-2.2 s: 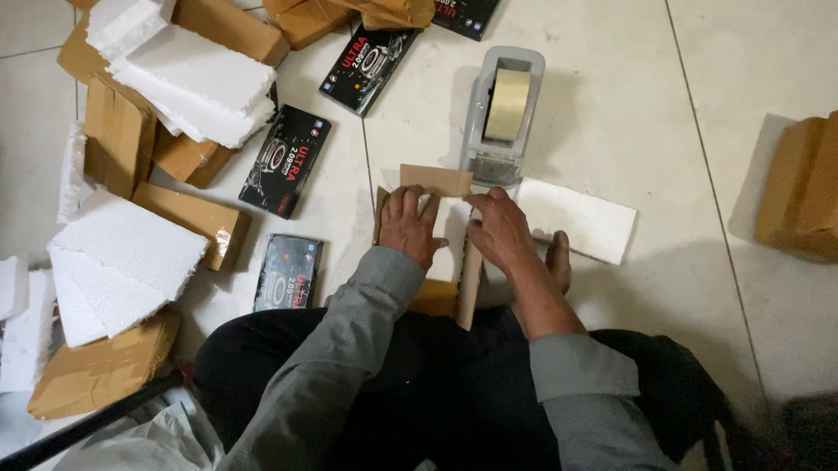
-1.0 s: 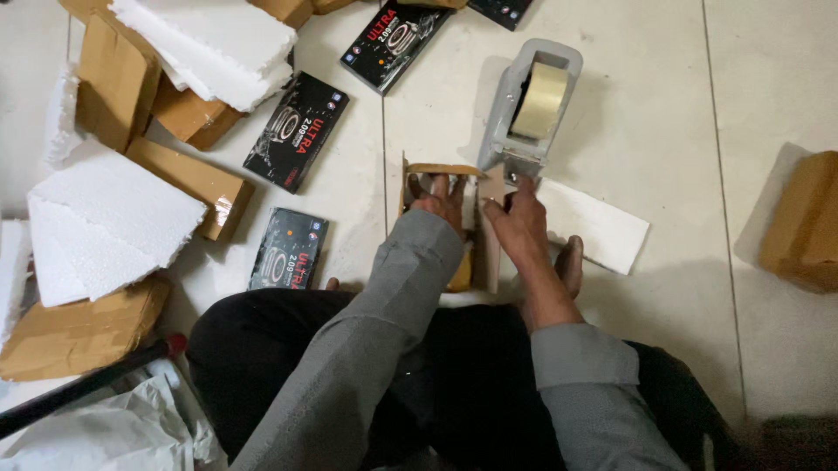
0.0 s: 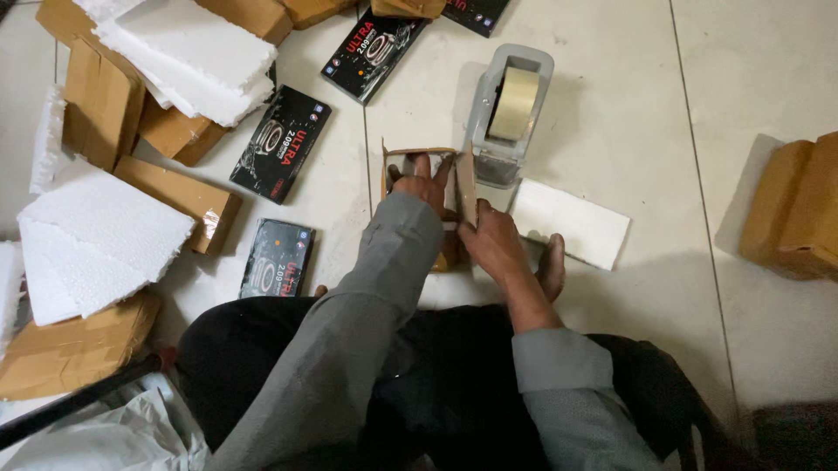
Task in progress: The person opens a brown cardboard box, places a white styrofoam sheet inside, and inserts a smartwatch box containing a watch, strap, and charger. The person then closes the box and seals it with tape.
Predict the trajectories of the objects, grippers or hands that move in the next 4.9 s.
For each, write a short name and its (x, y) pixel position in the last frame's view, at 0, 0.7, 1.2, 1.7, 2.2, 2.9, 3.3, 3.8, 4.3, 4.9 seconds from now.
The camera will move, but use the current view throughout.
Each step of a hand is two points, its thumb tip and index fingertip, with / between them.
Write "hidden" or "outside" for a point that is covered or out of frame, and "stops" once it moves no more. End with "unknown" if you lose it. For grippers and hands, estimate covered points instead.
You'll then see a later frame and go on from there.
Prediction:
open brown cardboard box: (429, 211) (426, 206) (413, 227) (408, 216) (419, 226) (419, 211) (422, 181) (371, 146) stops
small white styrofoam sheet: (439, 187) (440, 193) (415, 217) (423, 214) (421, 216) (421, 216) (421, 216) (421, 216) (421, 216) hidden
black smartwatch box lid: (280, 144) (280, 144) (280, 144) (280, 144) (280, 144) (281, 103) (345, 152) (444, 192) (403, 154) (383, 135)
white smartwatch tray: hidden hidden hidden hidden hidden (270, 107) (363, 157) (468, 205) (473, 178) (460, 179)
square smartwatch body: hidden hidden hidden hidden hidden hidden hidden hidden (477, 237) (457, 234)
left hand: (439, 213)/(442, 160) (452, 221)/(443, 162) (421, 283)/(411, 274) (399, 250)/(437, 196) (381, 195)/(367, 184) (308, 136)/(293, 141) (363, 195)/(373, 186) (453, 240)/(442, 193) (408, 214)/(429, 199) (375, 175)/(406, 174)
right hand: (464, 223)/(476, 212) (461, 226)/(479, 211) (459, 230)/(471, 219) (449, 230)/(464, 220) (467, 250)/(494, 242) (457, 237)/(485, 215) (458, 192)/(469, 193) (465, 196)/(468, 166) (523, 187)/(492, 164) (478, 187)/(469, 190)

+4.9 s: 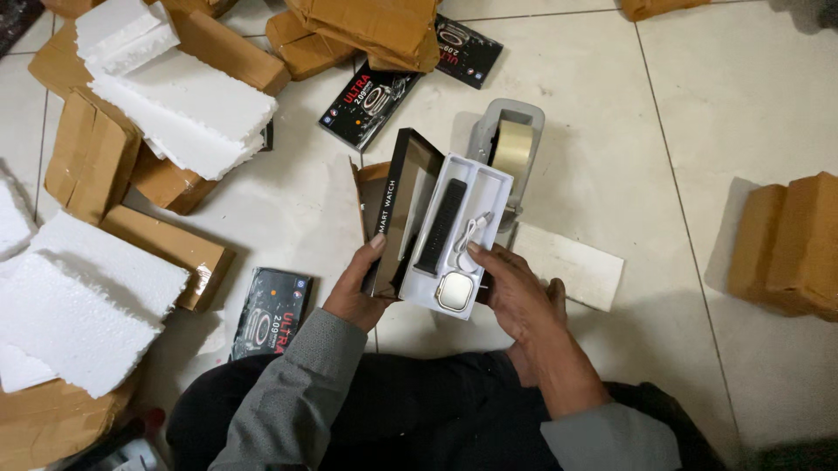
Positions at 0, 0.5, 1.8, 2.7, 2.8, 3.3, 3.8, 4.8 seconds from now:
black smartwatch box lid: (402, 213) (385, 206) (394, 238) (379, 228) stops
white smartwatch tray: (456, 237) (498, 211) (517, 203) (451, 252) (456, 289) (432, 292) (427, 298) (423, 291)
square smartwatch body: (454, 290) (481, 271) (491, 253) (394, 264) (393, 274) (413, 233) (429, 233) hidden
long black ribbed watch strap: (441, 225) (472, 202) (495, 193) (426, 233) (432, 271) (421, 299) (422, 308) (472, 302)
white charger with cable: (469, 245) (512, 224) (529, 217) (441, 271) (432, 303) (416, 315) (414, 317) hidden
left hand: (376, 236)/(404, 232) (345, 229)/(400, 220) (375, 248)/(371, 208) (378, 236)/(396, 231) (387, 241)/(405, 238) (391, 253)/(427, 254) (415, 282)/(452, 284) (428, 293)/(440, 262)
right hand: (475, 246)/(464, 247) (514, 234)/(502, 231) (524, 226)/(515, 215) (561, 227)/(549, 216) (525, 238)/(502, 233) (453, 265)/(441, 257) (506, 245)/(479, 223) (516, 235)/(491, 244)

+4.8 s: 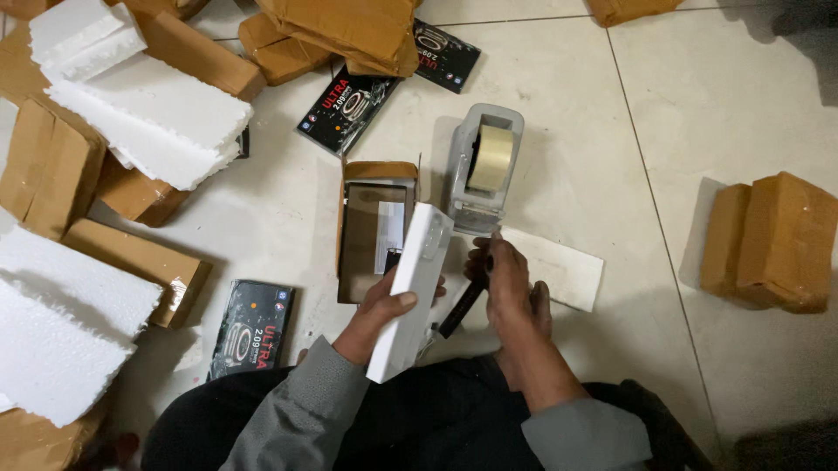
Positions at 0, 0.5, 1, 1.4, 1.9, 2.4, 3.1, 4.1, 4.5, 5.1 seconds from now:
white smartwatch tray: (411, 293) (412, 289) (410, 288) (417, 304) (370, 294) (373, 297) (442, 306) (455, 315) (458, 314) (445, 317)
square smartwatch body: hidden hidden (485, 236) (493, 232) (525, 241) (521, 249) (500, 258) (453, 263) (467, 250) (441, 277)
long black ribbed watch strap: (463, 306) (476, 274) stops
left hand: (417, 296)/(426, 263) (375, 296)/(437, 253) (396, 282)/(417, 267) (400, 261)/(409, 267) (368, 272)/(434, 296) (370, 274)/(436, 296) (431, 296)/(430, 282) (443, 314)/(447, 281) (444, 309)/(449, 280) (436, 305)/(444, 281)
right hand: (501, 234)/(476, 244) (495, 226)/(485, 256) (559, 211)/(488, 223) (572, 206)/(496, 214) (578, 210)/(498, 222) (573, 214)/(483, 230) (515, 227)/(493, 240) (450, 289)/(457, 246) (458, 260)/(473, 238) (462, 266)/(454, 266)

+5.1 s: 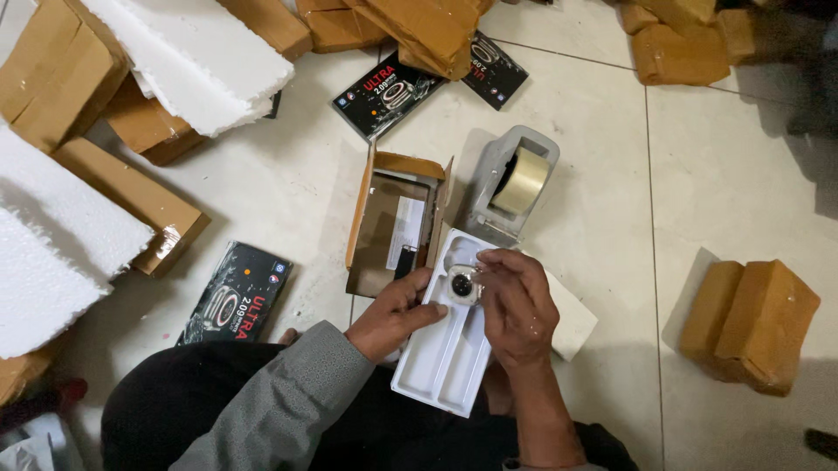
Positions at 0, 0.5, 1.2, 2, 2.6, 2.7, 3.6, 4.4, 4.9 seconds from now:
white smartwatch tray: (449, 323) (449, 313) (441, 329) (461, 318) (412, 294) (390, 272) (383, 245) (437, 274) (382, 246)
square smartwatch body: (462, 284) (448, 283) (463, 275) (465, 262) (397, 238) (365, 221) (361, 189) (415, 222) (356, 196)
long black ribbed watch strap: (515, 293) (515, 293) (515, 293) (515, 293) (515, 293) (515, 293) (515, 293) (484, 281) (472, 276)
white charger with cable: hidden hidden hidden hidden hidden hidden hidden (431, 289) (378, 265)
left hand: (444, 310)/(452, 286) (438, 303)/(443, 281) (440, 314)/(450, 289) (448, 316)/(451, 282) (397, 247)/(404, 242) (368, 227)/(375, 222) (351, 191)/(368, 201) (400, 225)/(417, 230) (345, 201)/(361, 211)
right hand: (485, 277)/(479, 276) (450, 296)/(468, 278) (458, 285)/(461, 261) (464, 277)/(485, 243) (511, 270)/(512, 272) (512, 280)/(520, 286) (466, 319)/(462, 310) (479, 286)/(491, 291) (471, 296)/(488, 279)

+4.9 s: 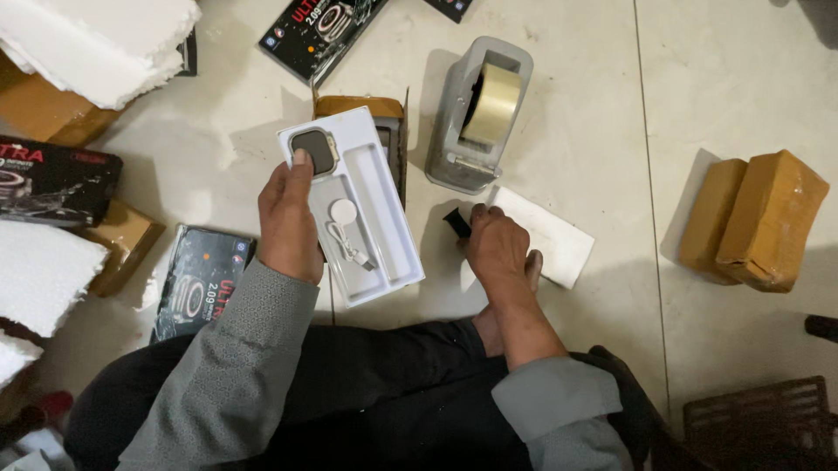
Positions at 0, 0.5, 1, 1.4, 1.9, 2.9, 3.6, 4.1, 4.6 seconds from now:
white smartwatch tray: (352, 207) (335, 197) (404, 248) (279, 162) (214, 157) (403, 256) (402, 256) (397, 253) (398, 260)
square smartwatch body: (312, 152) (291, 143) (383, 189) (218, 106) (128, 116) (391, 193) (389, 193) (383, 190) (392, 195)
long black ribbed watch strap: (460, 225) (468, 232) (428, 260) (323, 176) (262, 166) (417, 283) (413, 284) (411, 280) (406, 294)
black watch strap with buckle: (383, 226) (383, 226) (383, 226) (383, 226) (383, 226) (478, 251) (434, 269) (432, 265) (424, 263)
white charger with cable: (347, 230) (336, 242) (386, 286) (294, 226) (243, 216) (377, 292) stops
left hand: (299, 160)/(322, 169) (277, 152)/(301, 165) (372, 195)/(386, 206) (204, 131)/(234, 139) (103, 129)/(160, 129) (376, 193)/(389, 210) (378, 191)/(384, 222) (373, 190)/(384, 215) (379, 193)/(389, 218)
right hand: (462, 244)/(479, 225) (470, 232)/(482, 226) (429, 248)/(444, 246) (426, 253)/(438, 267) (374, 257)/(368, 247) (489, 232)/(488, 218) (452, 246)/(448, 234) (457, 245)/(446, 231) (454, 256)/(445, 240)

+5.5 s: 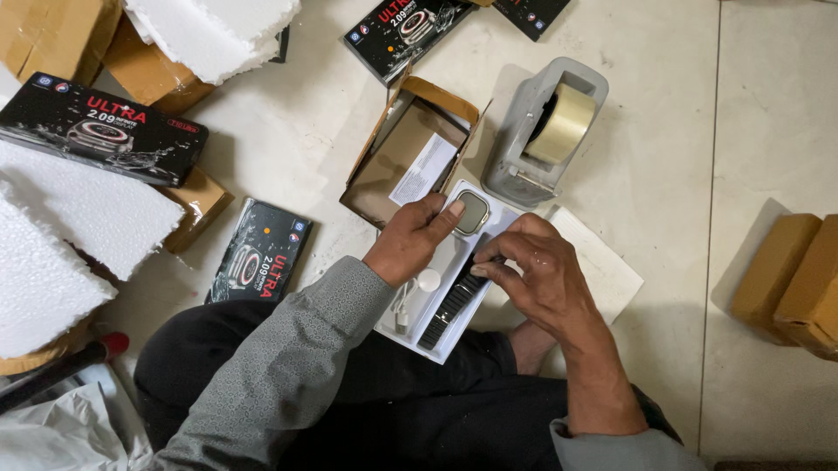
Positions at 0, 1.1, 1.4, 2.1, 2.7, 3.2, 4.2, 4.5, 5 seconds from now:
black smartwatch box lid: (405, 165) (405, 165) (405, 165) (418, 165) (402, 176) (449, 201) (477, 247) (419, 233) (410, 239)
white smartwatch tray: (448, 272) (360, 155) (348, 160) (499, 239) (517, 238) (522, 234) (621, 205) (545, 212) (521, 222)
square smartwatch body: (469, 212) (318, 96) (301, 103) (501, 168) (515, 164) (528, 160) (667, 134) (570, 138) (527, 148)
long black ribbed watch strap: (449, 307) (398, 177) (383, 182) (510, 272) (530, 270) (530, 266) (606, 247) (542, 256) (529, 260)
black watch strap with buckle: (465, 285) (392, 161) (376, 166) (516, 254) (534, 253) (537, 248) (621, 234) (554, 239) (536, 242)
white charger with cable: (416, 296) (362, 202) (348, 208) (470, 267) (487, 267) (490, 257) (582, 223) (510, 234) (484, 252)
smooth white styrofoam slab: (594, 266) (588, 260) (599, 262) (617, 265) stops
left hand: (460, 208)/(458, 222) (304, 105)/(323, 125) (281, 108)/(306, 118) (398, 150)/(384, 142) (390, 173)/(373, 157) (444, 203)/(420, 195) (464, 280)/(470, 248) (440, 245)/(440, 225) (444, 272)/(448, 217)
right hand: (476, 274)/(483, 257) (535, 263)/(580, 224) (564, 232)/(600, 219) (527, 222)/(520, 215) (550, 217)/(539, 209) (556, 212)/(549, 213) (667, 209)/(656, 186) (588, 205)/(580, 184) (557, 208)/(548, 191)

